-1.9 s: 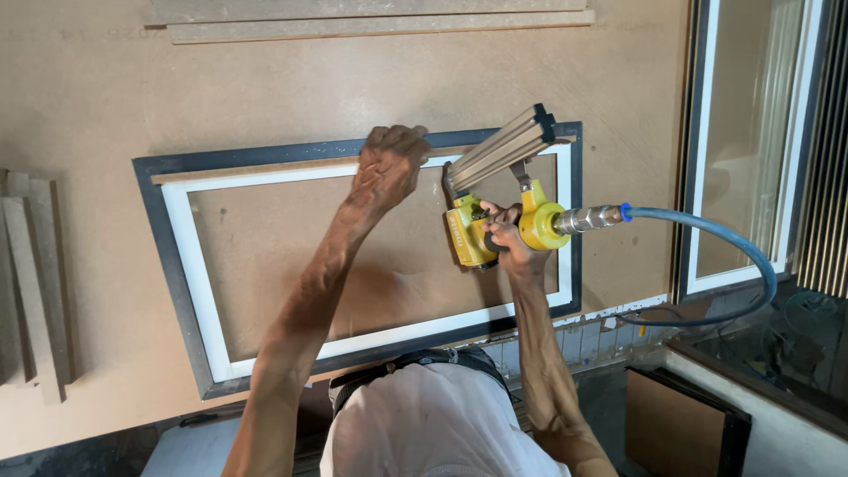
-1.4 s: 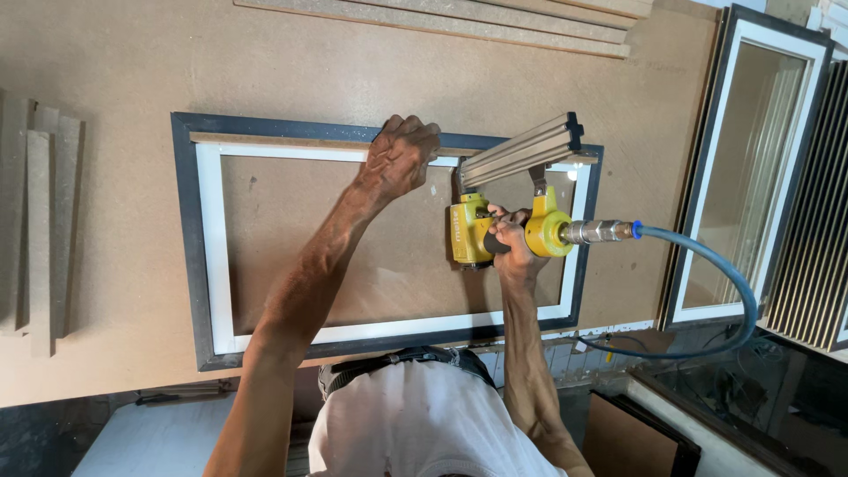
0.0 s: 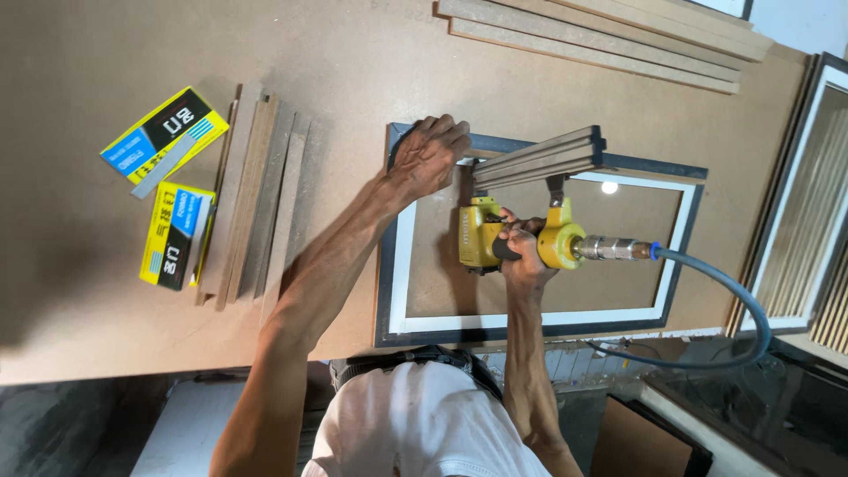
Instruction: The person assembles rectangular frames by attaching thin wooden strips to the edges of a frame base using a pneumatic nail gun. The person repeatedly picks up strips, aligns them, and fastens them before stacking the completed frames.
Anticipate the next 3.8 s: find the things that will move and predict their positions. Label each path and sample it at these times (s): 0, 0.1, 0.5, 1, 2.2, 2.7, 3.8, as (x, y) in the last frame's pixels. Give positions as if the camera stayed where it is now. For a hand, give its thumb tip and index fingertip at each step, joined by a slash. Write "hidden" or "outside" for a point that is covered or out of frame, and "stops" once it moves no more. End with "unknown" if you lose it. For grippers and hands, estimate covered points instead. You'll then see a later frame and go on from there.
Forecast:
yellow pneumatic nail gun: (523, 215) (528, 213) (556, 205) (528, 190) (458, 142) (462, 147) (453, 230)
short thin wooden strip: (284, 225) (284, 225) (273, 217) (354, 282) (385, 229) (381, 224) (376, 223)
left hand: (447, 155)/(459, 144) (446, 154)/(462, 140) (296, 200)/(273, 182) (342, 220)/(337, 205) (379, 192)/(369, 179) (379, 188)/(369, 173) (369, 264)/(361, 255)
right hand: (518, 233)/(531, 224) (524, 230)/(538, 218) (558, 221)/(569, 214) (523, 204)/(530, 206) (472, 163)/(486, 163) (481, 168)/(490, 169) (474, 249)/(482, 250)

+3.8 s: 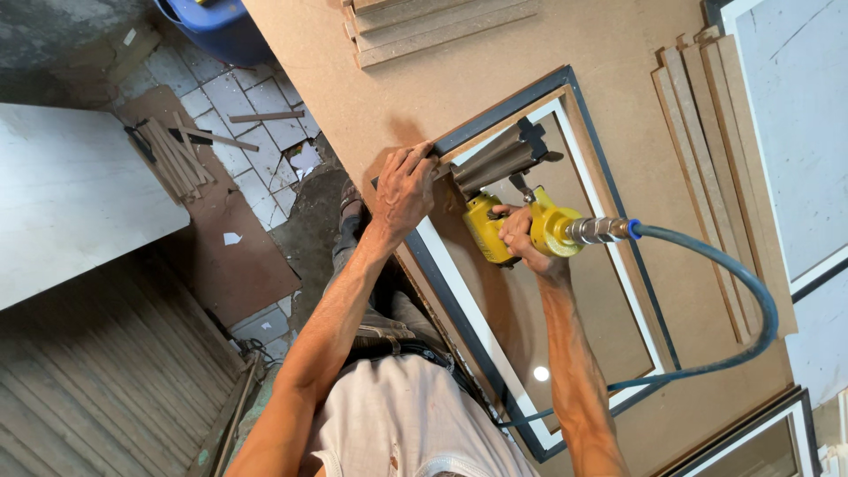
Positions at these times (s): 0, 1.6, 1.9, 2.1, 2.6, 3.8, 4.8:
yellow pneumatic nail gun: (517, 205) outside outside outside outside outside (620, 418)
black and white glazed frame: (530, 258) (525, 296) (540, 295) stops
long thin wooden strip: (617, 225) (458, 348) (468, 350) stops
short thin wooden strip: (477, 139) (595, 427) (612, 432) stops
long thin wooden strip: (698, 205) (698, 205) (698, 205) (690, 227) (642, 235) (583, 242) (577, 238)
left hand: (422, 172)/(428, 158) (597, 409)/(590, 402) (659, 306)/(672, 312) (680, 215)/(693, 210) (630, 225)/(636, 225) (600, 295)/(603, 294) (602, 305)/(604, 304)
right hand: (511, 236)/(519, 241) outside outside outside outside outside (609, 416)/(613, 420)

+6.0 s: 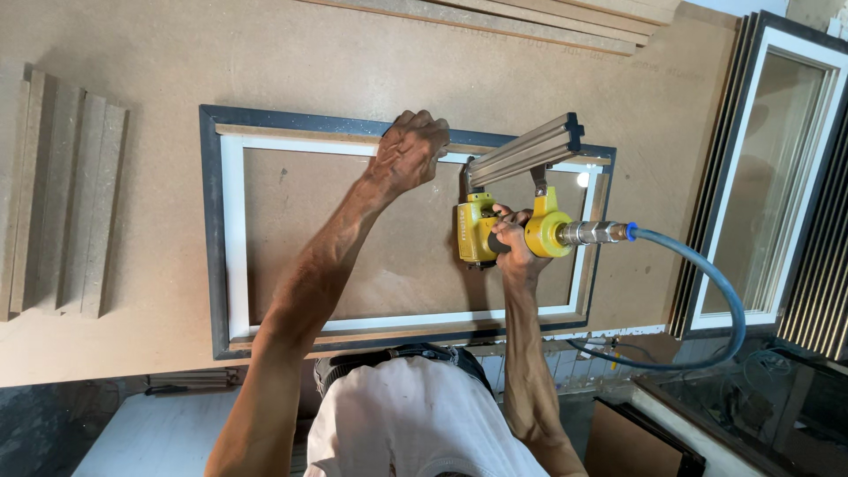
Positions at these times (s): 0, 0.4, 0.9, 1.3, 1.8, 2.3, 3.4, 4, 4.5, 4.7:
yellow pneumatic nail gun: (513, 209) (459, 215) (360, 200) (365, 213) (425, 247) (484, 235) (496, 192) (440, 188) (295, 142) (261, 144)
long thin wooden strip: (413, 144) (425, 147) (429, 145) (434, 149) (416, 128) stops
short thin wooden strip: (103, 212) (103, 212) (103, 212) (103, 212) (103, 212) (135, 251) (218, 232) (223, 223) (214, 216) (210, 218)
left hand: (434, 143)/(440, 148) (381, 144)/(381, 138) (330, 136)/(340, 131) (334, 140)/(344, 132) (210, 176)/(181, 150) (137, 194)/(97, 180) (226, 211)/(212, 197) (241, 212)/(223, 194) (231, 192)/(216, 181) (238, 195)/(223, 182)
right hand: (508, 227)/(522, 218) (453, 220)/(465, 219) (393, 220)/(404, 208) (394, 234)/(407, 220) (442, 250)/(459, 236) (480, 233)/(491, 232) (508, 188)/(521, 179) (463, 191)/(471, 182) (343, 146)/(346, 135) (326, 146)/(335, 140)

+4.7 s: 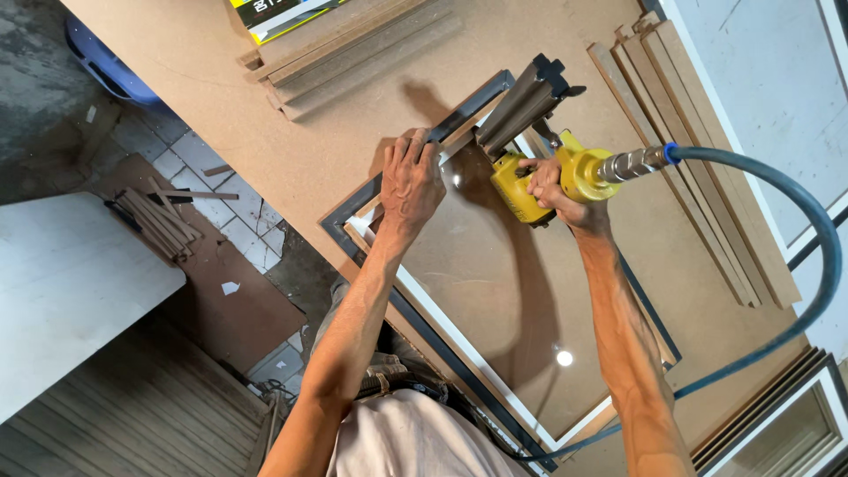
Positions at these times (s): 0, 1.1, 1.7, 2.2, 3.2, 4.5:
yellow pneumatic nail gun: (541, 156) (482, 209) (484, 212) (610, 449) (603, 458) (603, 458)
black and white glazed frame: (504, 269) (504, 269) (504, 269) (511, 281) (455, 198) outside
long thin wooden strip: (444, 344) (444, 344) (444, 344) (443, 340) (391, 299) hidden
short thin wooden strip: (624, 410) (624, 410) (624, 410) (623, 420) (600, 308) hidden
long thin wooden strip: (590, 228) (590, 228) (590, 228) (583, 232) (567, 77) outside
short thin wooden strip: (431, 162) (420, 158) (420, 159) (426, 148) (271, 15) outside
left hand: (432, 159)/(434, 144) (392, 195)/(389, 181) (389, 197)/(390, 180) (367, 174)/(366, 132) (273, 69)/(287, 37) outside
right hand: (538, 190)/(552, 192) (481, 244)/(488, 250) (484, 250)/(492, 255) (599, 471)/(607, 476) (480, 355)/(467, 332) outside

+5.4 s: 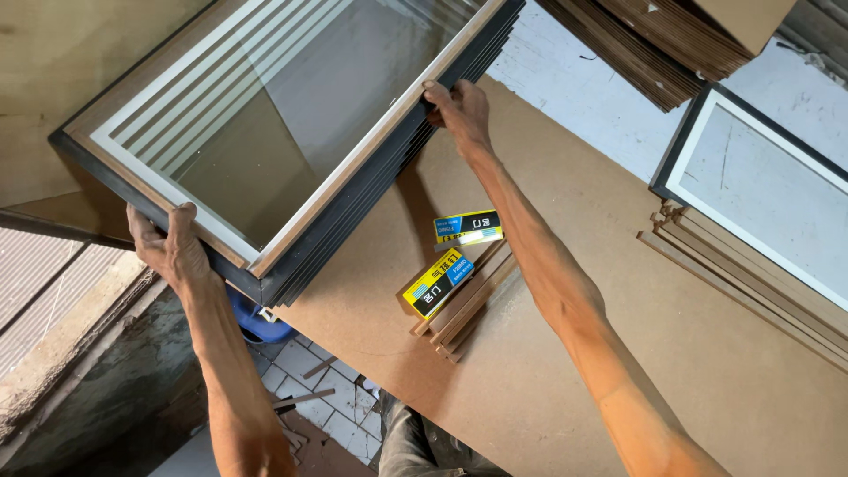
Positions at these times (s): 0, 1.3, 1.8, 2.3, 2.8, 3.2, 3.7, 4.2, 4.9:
black and white glazed frame: hidden outside outside outside outside outside (609, 421) (598, 417) (738, 476)
left hand: (186, 212)/(155, 186) (641, 235)/(642, 230) (742, 400)/(750, 390) outside outside (677, 340)/(662, 331) (390, 324)/(379, 339) (428, 361)/(413, 375) (700, 326)/(713, 315)
right hand: (425, 81)/(434, 95) outside outside outside outside outside outside outside outside

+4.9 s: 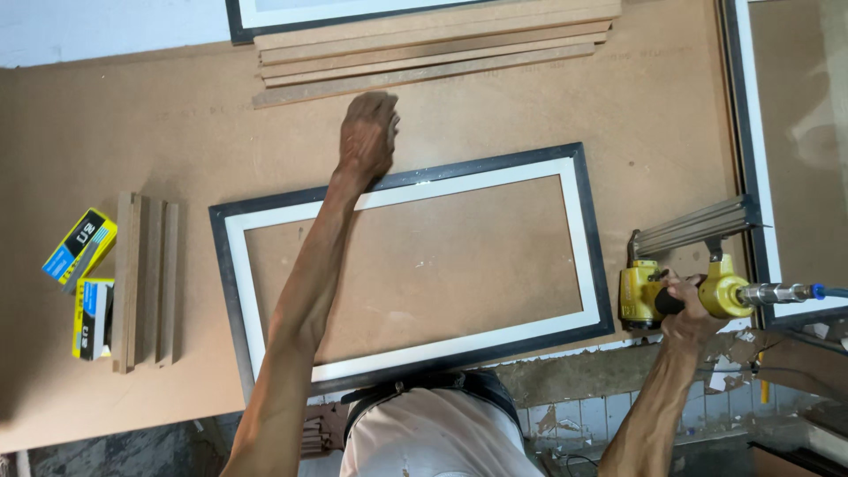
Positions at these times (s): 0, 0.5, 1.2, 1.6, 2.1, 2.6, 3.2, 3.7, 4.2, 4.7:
yellow pneumatic nail gun: (682, 276) (681, 278) (685, 284) (678, 278) (676, 274) (673, 272) (587, 225) (590, 229) (480, 236) (482, 237)
long thin wooden strip: (424, 74) (408, 124) (391, 193) (395, 195) (396, 199) (385, 196) (383, 208) (384, 210) (385, 202) (393, 203)
left hand: (393, 122)/(393, 103) (402, 130)/(400, 123) (388, 197)/(390, 188) (441, 188)/(447, 184) (459, 190)/(465, 184) (459, 182)/(459, 180) (470, 194)/(470, 193) (469, 200)/(469, 196) (418, 197)/(421, 191) (418, 201)/(424, 198)
right hand: (680, 281)/(710, 273) (678, 287)/(698, 284) (677, 285)/(691, 288) (669, 287)/(701, 274) (665, 284)/(690, 271) (669, 283)/(686, 277) (589, 241)/(599, 231) (592, 250)/(598, 251) (493, 256)/(501, 246) (498, 256)/(505, 247)

